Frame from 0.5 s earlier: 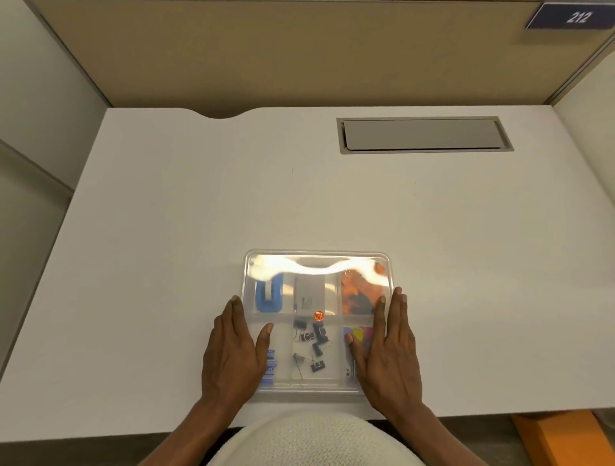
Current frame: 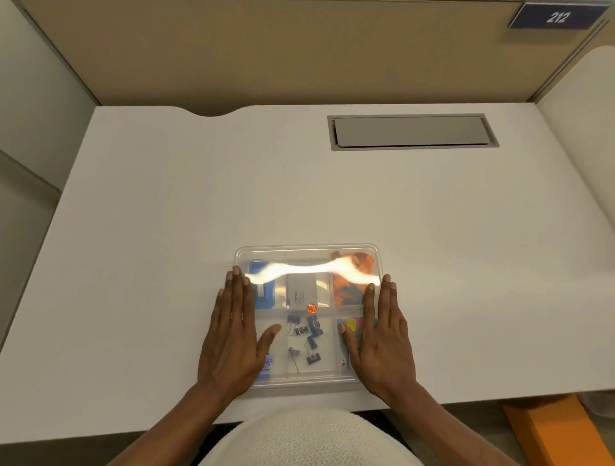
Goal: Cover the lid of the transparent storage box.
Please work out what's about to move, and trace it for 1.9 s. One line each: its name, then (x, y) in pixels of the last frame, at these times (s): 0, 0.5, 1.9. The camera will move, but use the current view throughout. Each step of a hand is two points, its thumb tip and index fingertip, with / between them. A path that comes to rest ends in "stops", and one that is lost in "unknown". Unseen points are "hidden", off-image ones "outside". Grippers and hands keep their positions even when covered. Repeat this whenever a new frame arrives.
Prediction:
left hand: (274, 323)/(245, 280) (295, 343)/(256, 279) (301, 318)/(255, 256)
right hand: (345, 323)/(376, 285) (344, 324)/(374, 285) (340, 286)/(357, 263)

